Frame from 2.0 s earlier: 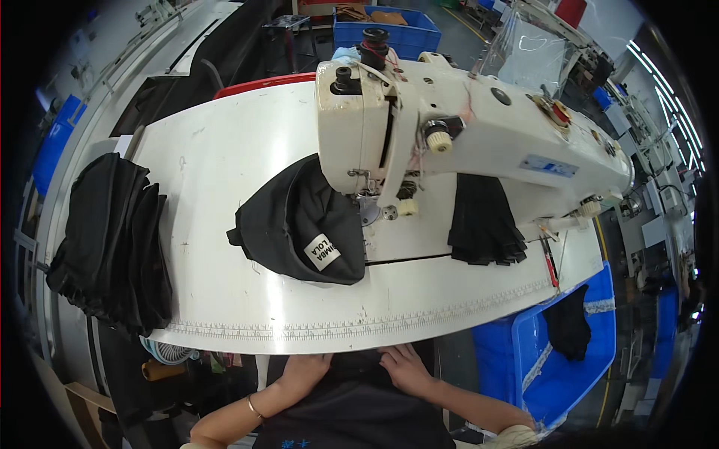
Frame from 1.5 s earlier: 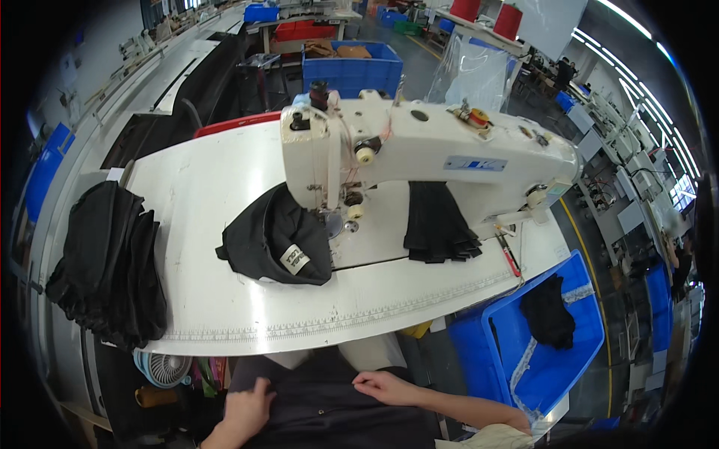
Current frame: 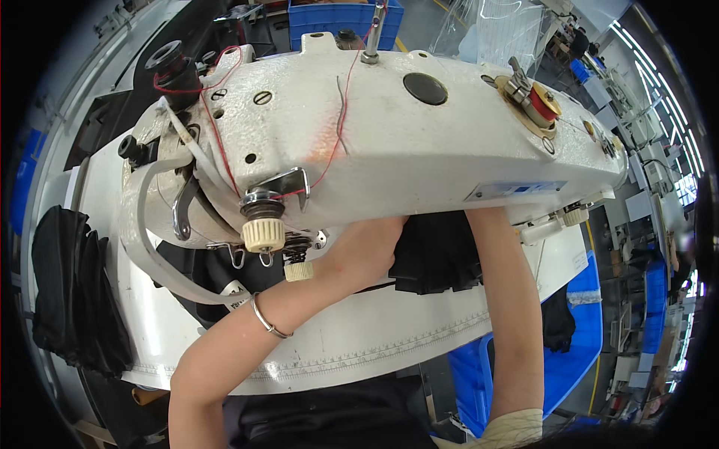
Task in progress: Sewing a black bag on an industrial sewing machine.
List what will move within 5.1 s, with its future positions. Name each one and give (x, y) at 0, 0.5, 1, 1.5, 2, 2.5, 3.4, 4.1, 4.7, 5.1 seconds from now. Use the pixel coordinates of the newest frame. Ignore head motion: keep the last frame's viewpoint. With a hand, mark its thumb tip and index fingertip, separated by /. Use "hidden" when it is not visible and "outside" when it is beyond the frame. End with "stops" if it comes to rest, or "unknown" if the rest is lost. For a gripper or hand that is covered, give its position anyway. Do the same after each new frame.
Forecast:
black fabric bag with white label: (208, 281) (208, 281) (208, 281) (208, 281) (208, 281) (208, 281) (208, 281) (208, 281) (188, 247) (171, 246)
narrow black fabric strip: hidden hidden hidden (510, 378) (280, 407) (263, 416) (283, 425) (295, 376) (305, 339) (312, 348)
left hand: (386, 231)/(411, 196) (404, 207)/(412, 195) (399, 188)/(398, 175) (452, 202)/(447, 186) (253, 420)/(252, 407) (272, 422)/(259, 403) (205, 403)/(209, 401) outside (248, 307)/(245, 289) (269, 305)/(281, 286)
right hand: (445, 150)/(448, 141) (450, 160)/(452, 149) (426, 171)/(431, 152) (519, 391)/(516, 356) (341, 417)/(324, 392) (281, 429)/(263, 401) (355, 421)/(358, 419) outside/(270, 445) (325, 324)/(293, 305) (318, 319)/(301, 299)

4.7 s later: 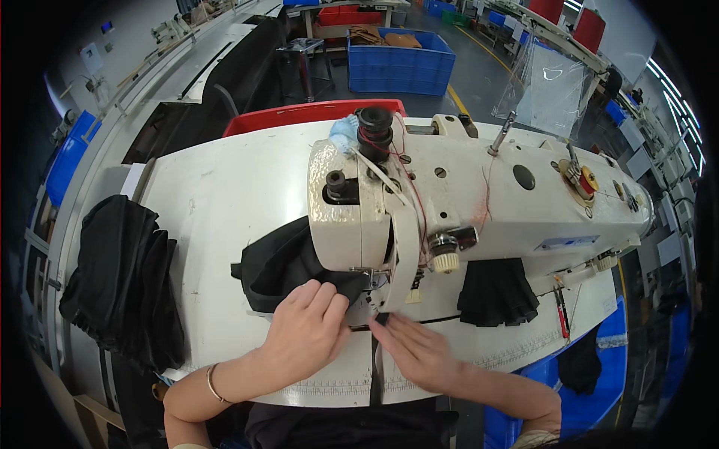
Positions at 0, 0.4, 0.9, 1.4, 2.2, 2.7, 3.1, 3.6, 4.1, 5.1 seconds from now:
black fabric bag with white label: (294, 266) (267, 261) (255, 250) (252, 250) (253, 248) (250, 262) (258, 262) (261, 244) (281, 267) (246, 296)
narrow black fabric strip: (377, 359) (376, 369) (371, 376) (368, 384) (369, 384) (371, 376) (370, 369) (372, 376) (371, 356) (363, 369)
left hand: (330, 326)/(331, 310) (345, 328)/(359, 312) (331, 324)/(349, 299) (328, 328)/(344, 308) (335, 327)/(354, 305) (337, 335)/(351, 320) (345, 333)/(358, 314) (344, 310)/(353, 295) (330, 336)/(340, 301) (342, 347)/(358, 331)
right hand: (396, 348)/(373, 328) (383, 345)/(370, 326) (370, 350)/(363, 335) (368, 357)/(366, 342) (376, 347)/(373, 332) (375, 341)/(370, 324) (370, 347)/(366, 324) (373, 343)/(369, 330) (406, 320)/(394, 311) (395, 362)/(387, 354)

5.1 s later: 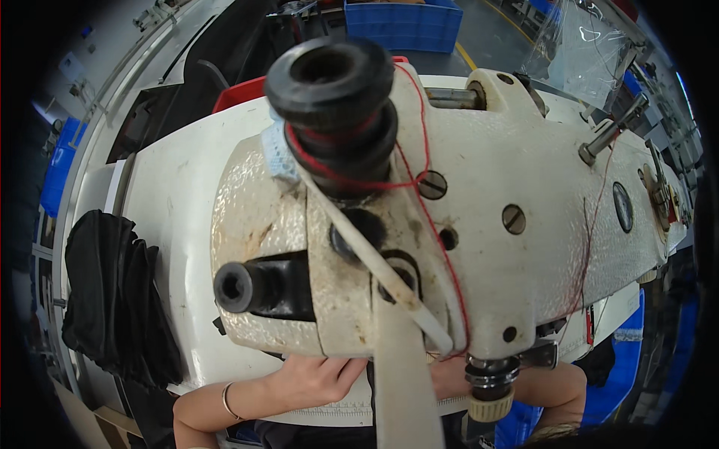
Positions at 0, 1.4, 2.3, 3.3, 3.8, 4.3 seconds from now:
black fabric bag with white label: (225, 328) (317, 343) stops
narrow black fabric strip: (371, 382) (381, 367) stops
left hand: (346, 361)/(363, 345) (356, 431)/(345, 427) (341, 431)/(358, 419) (346, 430)/(359, 418) (340, 429)/(355, 417) (349, 427)/(365, 413)
right hand: (406, 373)/(397, 365) outside/(371, 418) (397, 437)/(388, 422) (391, 441)/(385, 427) stops

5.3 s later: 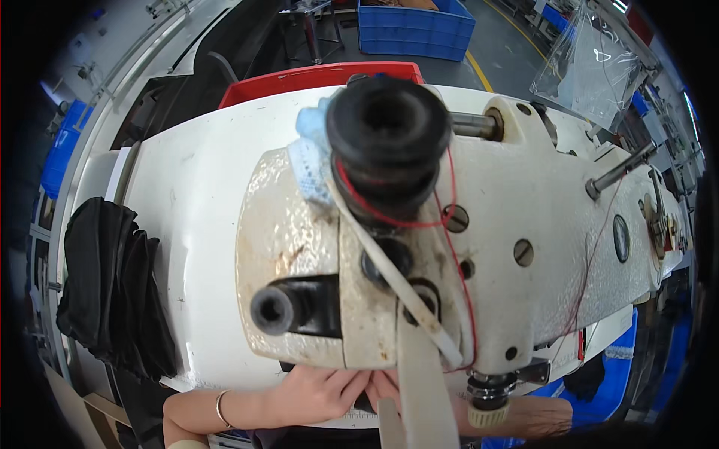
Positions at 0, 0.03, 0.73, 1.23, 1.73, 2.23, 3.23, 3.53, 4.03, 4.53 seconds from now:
black fabric bag with white label: (288, 367) (287, 365) hidden hidden (369, 353) (266, 185) (239, 332) (240, 330) (237, 321) (235, 278)
narrow black fabric strip: hidden hidden hidden hidden (395, 367) (401, 366) (337, 366) (370, 379) (346, 375) (353, 373)
left hand: (348, 389)/(366, 371) (347, 383)/(365, 365) (329, 355)/(348, 327) (340, 344)/(354, 328) (336, 348)/(354, 330) (337, 319)/(352, 301) (291, 364)/(291, 328) (344, 349)/(338, 309) (330, 313)/(335, 294) (361, 269)/(375, 237)
right hand: (381, 392)/(378, 379) (383, 387)/(380, 375) (394, 363)/(392, 352) (399, 358)/(397, 347) (412, 339)/(411, 327) (398, 351)/(388, 334) (330, 321)/(328, 319) (347, 341)/(339, 335) (372, 369)/(352, 359) (381, 365)/(357, 339)

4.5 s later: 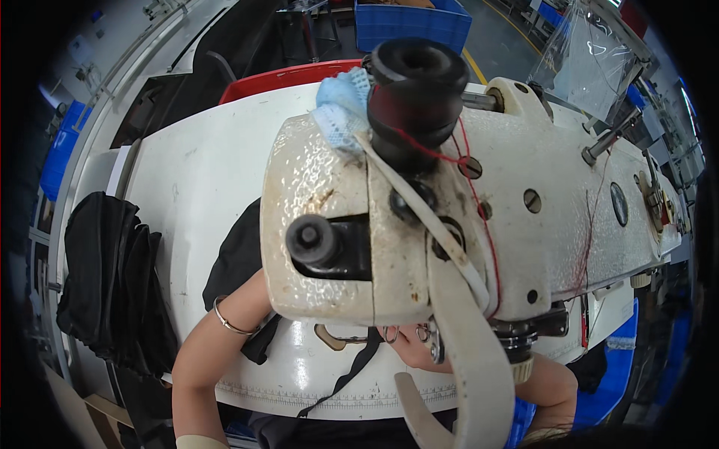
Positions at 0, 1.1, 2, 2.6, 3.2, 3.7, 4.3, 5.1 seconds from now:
black fabric bag with white label: (239, 269) (266, 303) (276, 293) (269, 290) (254, 288) (226, 294) (227, 304) (229, 317)
narrow black fabric strip: (359, 364) (372, 375) (372, 375) (372, 375) (369, 356) (365, 387) (362, 397) (358, 412)
left hand: (365, 258)/(379, 226) (218, 367)/(248, 322) (310, 331)/(307, 312) (323, 330)/(334, 302) (334, 311)/(345, 295) (338, 327)/(349, 303) unknown
right hand: (387, 355)/(363, 328) (321, 333)/(313, 295) (344, 327)/(333, 307) (319, 395)/(314, 349) (385, 353)/(379, 319) (376, 350)/(374, 335) (373, 347)/(373, 330) (367, 353)/(368, 332)

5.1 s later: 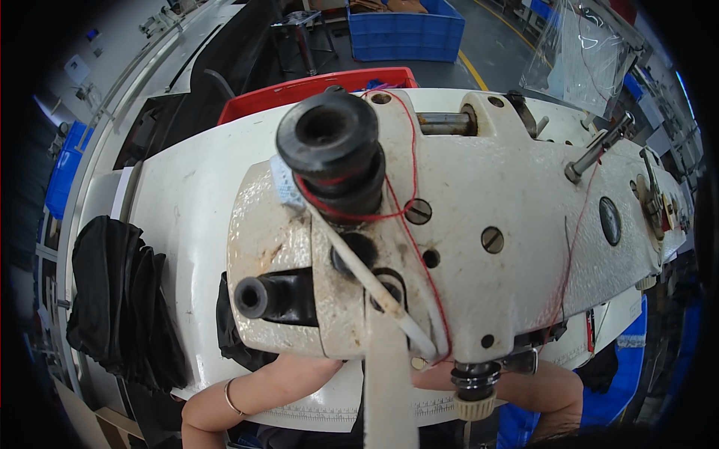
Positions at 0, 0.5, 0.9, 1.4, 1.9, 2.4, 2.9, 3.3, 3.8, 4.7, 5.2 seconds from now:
black fabric bag with white label: (233, 335) (243, 331) (235, 298) (240, 302) (243, 298) (255, 296) (262, 290) (261, 290) (260, 312) (233, 343) (308, 331)
narrow black fabric strip: (358, 424) (369, 394) (367, 387) (363, 382) (365, 383) (370, 372) (364, 367) (361, 367) (360, 374) (362, 394) (375, 351)
left hand: (342, 352)/(357, 331) (342, 354)/(360, 334) (347, 336)/(357, 317) (342, 340)/(358, 324) (346, 345)/(361, 328) (342, 343)/(358, 325) (344, 328)/(353, 311) (337, 337)/(340, 324) (341, 342)/(357, 321) (346, 357)/(360, 339) (346, 394)/(354, 383)
right hand: (368, 367)/(368, 347) (386, 369)/(380, 349) (387, 348)/(385, 335) (383, 360)/(381, 346) (392, 351)/(387, 338) (399, 340)/(377, 332) (401, 335)/(383, 323) (411, 343)/(392, 327) (400, 352)/(392, 340) (395, 360)/(391, 348) (397, 392)/(383, 380)

